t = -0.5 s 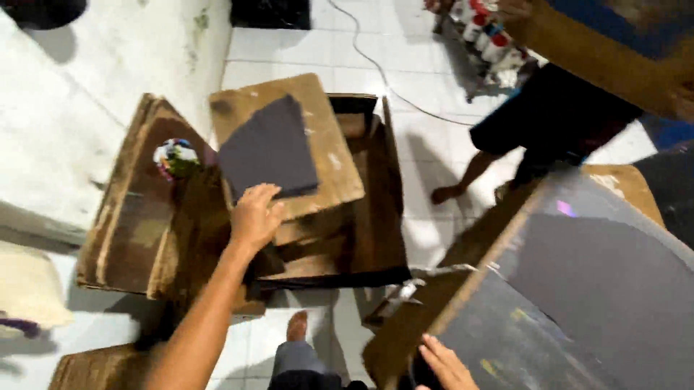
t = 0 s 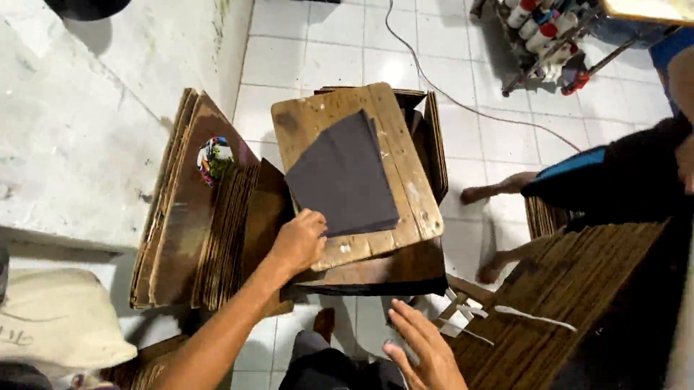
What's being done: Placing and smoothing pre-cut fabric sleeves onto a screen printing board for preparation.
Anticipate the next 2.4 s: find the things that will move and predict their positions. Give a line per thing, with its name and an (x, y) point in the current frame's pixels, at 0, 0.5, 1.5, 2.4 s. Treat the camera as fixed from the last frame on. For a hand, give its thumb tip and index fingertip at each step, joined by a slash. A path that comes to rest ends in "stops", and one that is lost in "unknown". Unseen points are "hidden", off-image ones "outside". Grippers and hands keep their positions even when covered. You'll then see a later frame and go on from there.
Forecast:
dark grey fabric sleeve piece: (343, 179) (335, 165) (498, 245) outside
left hand: (323, 235)/(324, 230) (316, 203)/(321, 208) unknown
right hand: (387, 345)/(389, 309) (358, 224)/(373, 203) (639, 354)/(650, 349) outside

